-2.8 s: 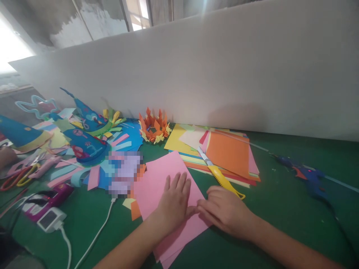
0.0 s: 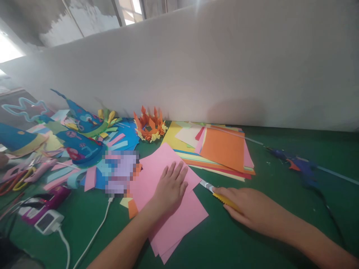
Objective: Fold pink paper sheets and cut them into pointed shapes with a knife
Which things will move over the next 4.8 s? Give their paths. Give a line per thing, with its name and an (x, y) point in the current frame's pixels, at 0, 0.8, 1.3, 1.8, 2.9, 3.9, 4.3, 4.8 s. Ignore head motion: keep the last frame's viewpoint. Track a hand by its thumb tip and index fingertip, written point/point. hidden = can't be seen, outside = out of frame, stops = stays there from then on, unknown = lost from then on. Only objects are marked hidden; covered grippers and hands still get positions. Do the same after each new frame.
yellow-handled knife: (222, 198) (224, 202) (223, 198) (221, 198) (218, 201) (208, 187) (211, 189) (209, 193)
folded pink paper sheet: (163, 181) (163, 183) (163, 184) (163, 184) (167, 192) (167, 193) (171, 201) (170, 203)
right hand: (227, 203)/(213, 194) (228, 208)/(212, 199) (228, 205)/(214, 196) (229, 204)/(214, 196) (222, 206)/(210, 197) (211, 191)/(200, 182) (217, 194)/(203, 186) (214, 198)/(201, 188)

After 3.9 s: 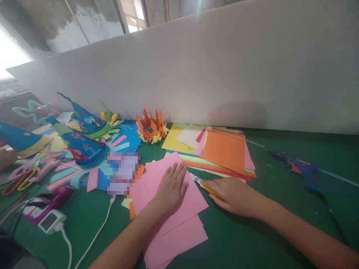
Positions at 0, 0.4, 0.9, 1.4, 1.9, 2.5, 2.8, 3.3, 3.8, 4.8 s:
yellow-handled knife: (209, 189) (212, 189) (209, 193) (207, 194) (203, 187) (199, 185) (197, 179) (201, 179) (208, 169) (205, 155)
folded pink paper sheet: (168, 194) (172, 203) (171, 204) (171, 205) (171, 205) (172, 206) stops
left hand: (187, 182)/(187, 167) (186, 179)/(186, 168) (185, 180)/(186, 166) (185, 181)/(185, 166) (184, 181)/(183, 165) (185, 181)/(181, 163) unknown
right hand: (212, 193)/(201, 184) (218, 196)/(204, 188) (214, 200)/(202, 190) (212, 197)/(201, 187) (207, 189)/(198, 180) (203, 186)/(196, 177) (200, 182)/(193, 174) (207, 182)/(197, 174) (218, 173)/(208, 165) (179, 172)/(180, 175)

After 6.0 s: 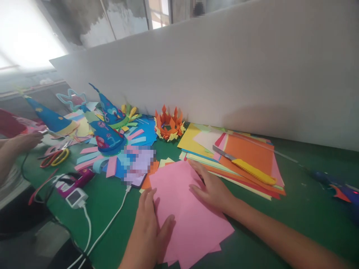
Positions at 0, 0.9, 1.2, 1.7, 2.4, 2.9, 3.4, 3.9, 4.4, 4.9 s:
folded pink paper sheet: (186, 209) (200, 215) (198, 214) (190, 187) (193, 159) (200, 162) (195, 159) (193, 191) (202, 189) (204, 193)
stack of pink paper sheets: (182, 232) (201, 229) (199, 227) (190, 197) (193, 164) (200, 164) (194, 164) (189, 208) (204, 201) (206, 204)
left hand: (166, 213)/(156, 190) (183, 201)/(172, 169) (177, 192)/(171, 165) (168, 164)/(164, 160) (170, 162)/(163, 155) (180, 169)/(178, 163) (174, 161)/(172, 157) (171, 171)/(170, 160) (186, 170)/(183, 165) (189, 177)/(181, 165)
right hand: (192, 184)/(189, 161) (189, 194)/(184, 168) (189, 195)/(186, 166) (203, 168)/(194, 156) (212, 166)/(211, 164) (210, 171)/(205, 163) (209, 168)/(209, 167) (212, 176)/(211, 173) (206, 159)/(204, 151) (205, 162)/(209, 155)

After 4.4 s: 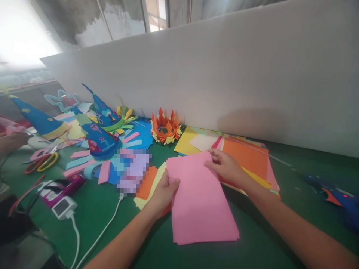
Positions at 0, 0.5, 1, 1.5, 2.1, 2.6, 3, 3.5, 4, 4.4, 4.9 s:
folded pink paper sheet: (199, 196) (201, 200) (209, 209) (210, 209) (204, 206) stops
stack of pink paper sheets: (201, 209) (203, 212) (211, 219) (212, 220) (209, 239) stops
left hand: (183, 176)/(179, 170) (186, 184)/(178, 170) (181, 191)/(184, 191) (185, 200)/(183, 192) (182, 208)/(183, 203) (184, 206)/(175, 202) (180, 201)/(176, 199) (177, 195)/(175, 196) (175, 195)/(174, 190) (175, 194)/(175, 178) (175, 194)/(175, 179)
right hand: (203, 164)/(201, 156) (202, 167)/(206, 160) (202, 168)/(202, 170) (204, 166)/(199, 159) (192, 195)/(190, 194) (191, 208)/(190, 210) (191, 216)/(188, 215) (192, 216)/(184, 213) (192, 220)/(185, 216) stops

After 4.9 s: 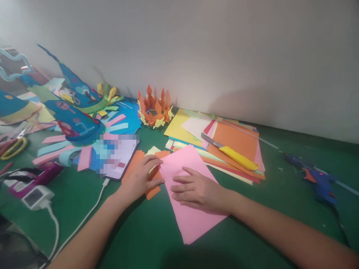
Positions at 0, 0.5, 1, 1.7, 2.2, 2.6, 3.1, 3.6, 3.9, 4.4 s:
folded pink paper sheet: (192, 188) (190, 188) (191, 188) (190, 189) (192, 189) (195, 190) (196, 189) (198, 187) (205, 191) (199, 180)
stack of pink paper sheets: (196, 220) (196, 220) (196, 220) (196, 220) (195, 221) (194, 224) (195, 223) (197, 228) (200, 226) (200, 226)
left hand: (164, 179)/(163, 163) (164, 178)/(161, 162) (164, 179)/(163, 165) (164, 179)/(161, 163) (169, 167)/(166, 159) (177, 169)/(173, 152) (177, 170)/(172, 161) (179, 171)/(174, 157) (190, 169)/(180, 152) (181, 164)/(187, 170)
right hand: (181, 203)/(173, 200) (181, 203)/(173, 201) (181, 205)/(173, 202) (182, 205)/(175, 203) (181, 205)/(174, 204) (181, 205)/(174, 201) (183, 205)/(173, 202) (189, 196)/(182, 199) (189, 178)/(194, 178) (197, 159)/(195, 162)

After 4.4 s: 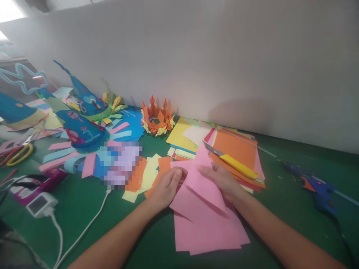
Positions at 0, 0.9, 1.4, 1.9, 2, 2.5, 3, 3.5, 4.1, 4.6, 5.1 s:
folded pink paper sheet: (201, 188) (203, 197) (202, 196) (201, 196) (202, 196) (202, 199) (203, 203) (202, 204) (204, 206) (205, 215) (203, 218)
left hand: (184, 172)/(189, 178) (193, 183)/(184, 187) (190, 184)/(186, 189) (189, 184)/(183, 191) (189, 185)/(184, 185) (187, 191)/(193, 182) (186, 194)/(193, 178) (187, 194)/(186, 177) (190, 194)/(187, 188) (189, 196)/(194, 181) (188, 201)/(197, 186)
right hand: (199, 168)/(196, 170) (195, 173)/(193, 175) (195, 173)/(194, 176) (194, 173)/(194, 175) (194, 174)/(194, 176) (196, 171)/(198, 176) (198, 168)/(206, 178) (197, 168)/(207, 179) (195, 170)/(206, 180) (196, 169)/(199, 179) (195, 170)/(197, 178)

